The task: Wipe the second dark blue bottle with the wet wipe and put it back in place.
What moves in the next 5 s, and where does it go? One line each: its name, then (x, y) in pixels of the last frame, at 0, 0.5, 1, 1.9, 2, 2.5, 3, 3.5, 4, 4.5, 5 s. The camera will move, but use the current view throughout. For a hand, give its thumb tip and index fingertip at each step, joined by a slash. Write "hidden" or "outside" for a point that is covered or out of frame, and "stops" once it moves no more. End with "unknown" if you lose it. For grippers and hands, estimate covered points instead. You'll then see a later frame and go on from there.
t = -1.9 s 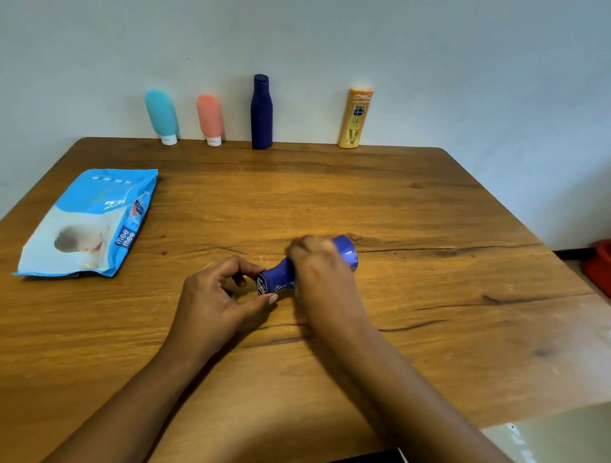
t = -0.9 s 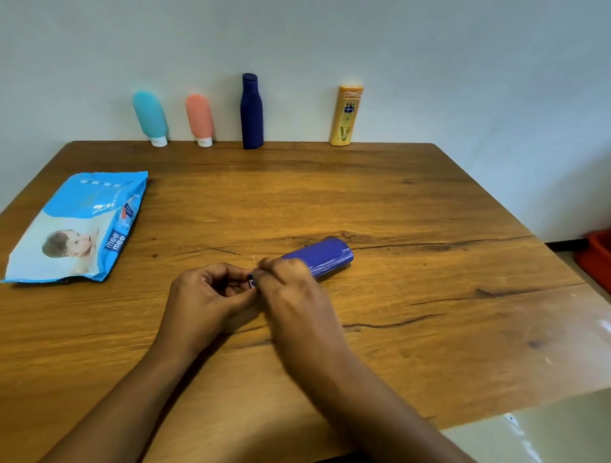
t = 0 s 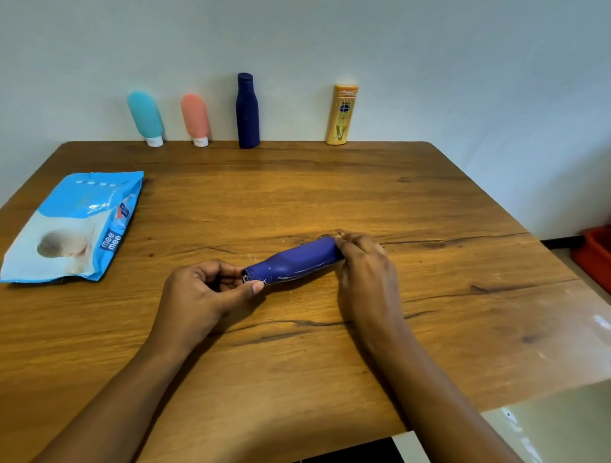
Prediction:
dark blue lotion bottle: (296, 262) (297, 259) (298, 258) (295, 262) (300, 261) (299, 261) (299, 260) (299, 260) (302, 264) (312, 266) (305, 268)
small white wet wipe: hidden (269, 266) (256, 269) (294, 252) (253, 271) (265, 277) (282, 259) (337, 241) (293, 256) (313, 251) (331, 247)
left hand: (261, 286)/(249, 274) (263, 290)/(251, 277) (258, 289)/(252, 277) (261, 292)/(252, 272) (258, 294)/(255, 275) (262, 295)/(255, 273) (264, 295)/(255, 273) (261, 275)/(253, 270) (278, 304)/(264, 273) (284, 305)/(271, 276) (277, 302)/(269, 269)
right hand: (340, 261)/(337, 234) (281, 283)/(266, 253) (266, 305)/(256, 273) (301, 268)/(290, 246) (262, 308)/(252, 281) (274, 311)/(265, 288) (291, 276)/(281, 259) (342, 249)/(338, 237) (294, 283)/(293, 253) (282, 309)/(280, 280) (331, 270)/(329, 246)

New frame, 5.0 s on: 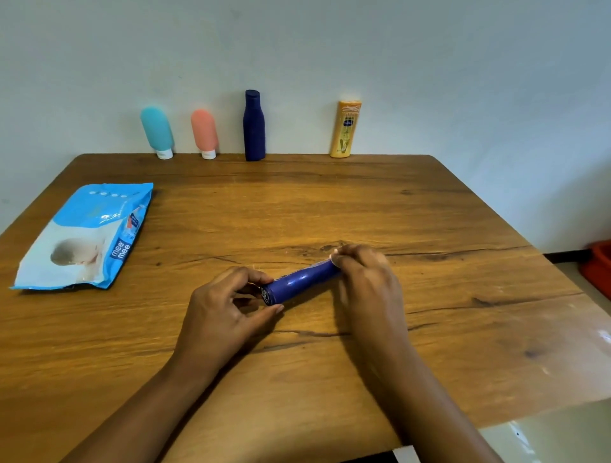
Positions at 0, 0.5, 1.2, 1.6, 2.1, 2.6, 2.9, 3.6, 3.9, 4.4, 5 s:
small white wet wipe: (333, 258) (343, 257) (356, 255) (352, 261) (356, 258) (332, 269) (317, 276) (283, 292) (297, 269) (298, 269) (314, 262)
left hand: (280, 311)/(273, 278) (284, 311)/(271, 281) (279, 312)/(273, 282) (275, 311)/(268, 281) (277, 315)/(271, 283) (279, 324)/(271, 296) (278, 325)/(269, 296) (277, 316)/(270, 291) (286, 307)/(277, 277) (276, 306)/(275, 272) (278, 305)/(275, 270)
right hand: (333, 281)/(331, 256) (299, 304)/(295, 279) (357, 267)/(352, 249) (350, 276)/(345, 265) (361, 275)/(353, 253) (316, 304)/(308, 287) (328, 305)/(320, 285) (284, 329)/(279, 309) (295, 305)/(293, 276) (298, 292)/(298, 269) (314, 285)/(310, 261)

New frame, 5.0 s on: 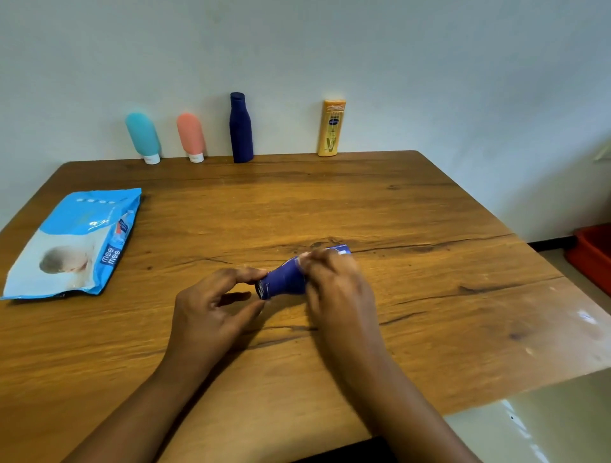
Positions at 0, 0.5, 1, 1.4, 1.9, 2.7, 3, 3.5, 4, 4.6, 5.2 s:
small white wet wipe: (303, 259) (338, 245) (325, 250) (314, 254) (300, 259) (289, 258) (285, 258) (339, 246) (349, 245) (355, 240) (271, 280)
left hand: (269, 302)/(265, 268) (271, 309)/(269, 276) (270, 308)/(265, 275) (272, 306)/(265, 274) (273, 305)/(259, 274) (266, 305)/(260, 273) (264, 302)/(257, 272) (261, 301)/(256, 276) (257, 267)/(256, 273) (276, 303)/(263, 279) (285, 305)/(274, 277)
right hand: (304, 281)/(299, 258) (340, 253)/(337, 237) (319, 259)/(313, 238) (321, 256)/(319, 235) (307, 277)/(299, 258) (313, 265)/(308, 237) (291, 282)/(282, 258) (345, 257)/(338, 244) (351, 250)/(348, 233) (358, 249)/(355, 226) (280, 311)/(276, 282)

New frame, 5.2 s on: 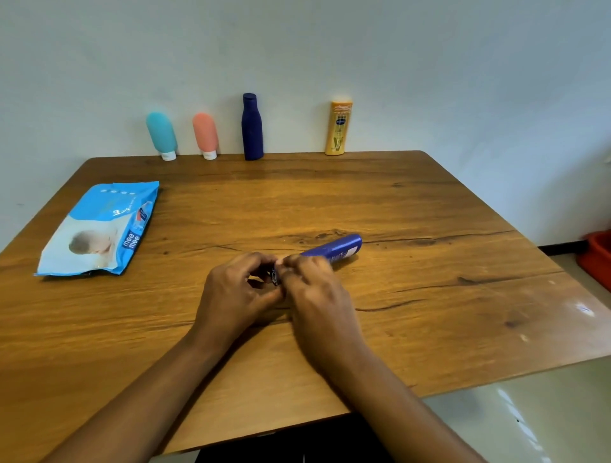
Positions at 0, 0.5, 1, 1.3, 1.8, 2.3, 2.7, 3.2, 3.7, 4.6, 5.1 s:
dark blue lotion bottle: (318, 256) (318, 255) (318, 254) (319, 258) (318, 261) (316, 262) (314, 262) (313, 263) (318, 266) (294, 232) (294, 233)
small white wet wipe: (279, 263) (282, 263) (326, 248) (350, 240) (354, 244) (352, 250) (351, 248) (343, 247) (358, 251) (316, 163) (296, 188)
left hand: (291, 284)/(281, 259) (290, 284)/(280, 256) (285, 285)/(280, 257) (297, 289)/(285, 257) (291, 290)/(283, 258) (285, 289)/(283, 259) (284, 287)/(280, 255) (283, 291)/(282, 260) (288, 287)/(283, 259) (302, 206)/(296, 185) (302, 214)/(296, 188)
right hand: (286, 291)/(283, 264) (288, 295)/(284, 266) (288, 286)/(284, 263) (356, 247)/(350, 231) (359, 252)/(353, 234) (357, 260)/(351, 242) (355, 256)/(349, 238) (348, 252)/(341, 236) (361, 248)/(352, 241) (320, 160)/(308, 146) (320, 203)/(291, 185)

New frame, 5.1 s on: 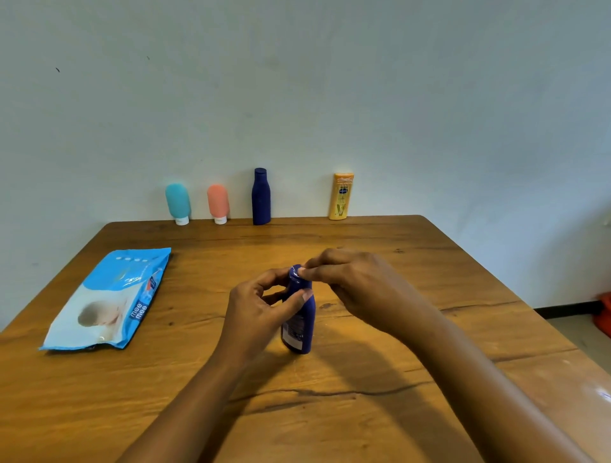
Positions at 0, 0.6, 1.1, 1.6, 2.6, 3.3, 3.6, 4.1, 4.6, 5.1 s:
dark blue lotion bottle: (298, 313) (298, 312) (297, 311) (296, 310) (303, 308) (313, 303) (336, 308) (340, 316) (319, 302) (306, 303)
small white wet wipe: (301, 270) (313, 270) (315, 266) (319, 280) (300, 259) (321, 251) (364, 288) (360, 294) (355, 304) (349, 260)
left hand: (306, 294)/(301, 268) (304, 296)/(299, 269) (305, 297)/(299, 268) (303, 300)/(294, 272) (315, 284)/(305, 268) (336, 298)/(317, 274) (362, 315)/(346, 288) (361, 329)/(347, 297) (341, 306)/(326, 282) (328, 297)/(307, 276)
right hand: (324, 285)/(296, 267) (324, 266)/(304, 258) (319, 256)/(300, 251) (324, 276)/(307, 269) (315, 280)/(303, 258) (341, 261)/(321, 249) (351, 278)/(335, 269) (370, 287)/(348, 286) (360, 303)/(351, 293) (364, 269)/(350, 252)

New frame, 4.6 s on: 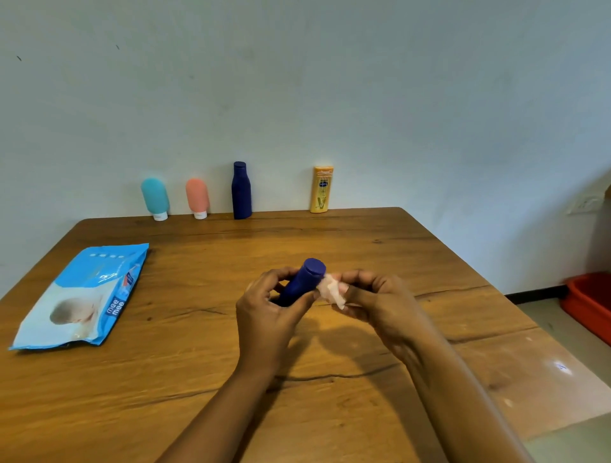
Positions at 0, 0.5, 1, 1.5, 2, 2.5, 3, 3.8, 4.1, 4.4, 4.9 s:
dark blue lotion bottle: (297, 289) (284, 291) (263, 293) (235, 326) (256, 316) (265, 295) (267, 299) (254, 286) (261, 294) (261, 284) (263, 285)
small white wet wipe: (331, 290) (325, 248) (313, 255) (299, 276) (299, 284) (269, 263) (266, 267) (278, 268) (254, 273) (261, 237) (255, 250)
left hand: (318, 293)/(303, 270) (306, 285)/(285, 265) (267, 273)/(247, 256) (229, 289)/(195, 291) (276, 345)/(282, 295) (288, 300)/(279, 255) (289, 302)/(280, 256) (270, 298)/(253, 252) (270, 299)/(260, 257) (270, 294)/(258, 254) (277, 298)/(264, 256)
right hand: (336, 289)/(326, 279) (339, 257)/(326, 240) (325, 259)/(313, 247) (309, 279)/(300, 268) (308, 282)/(300, 269) (282, 289)/(268, 264) (278, 284)/(263, 265) (297, 268)/(274, 251) (267, 297)/(251, 277) (278, 243)/(258, 227) (266, 269)/(253, 247)

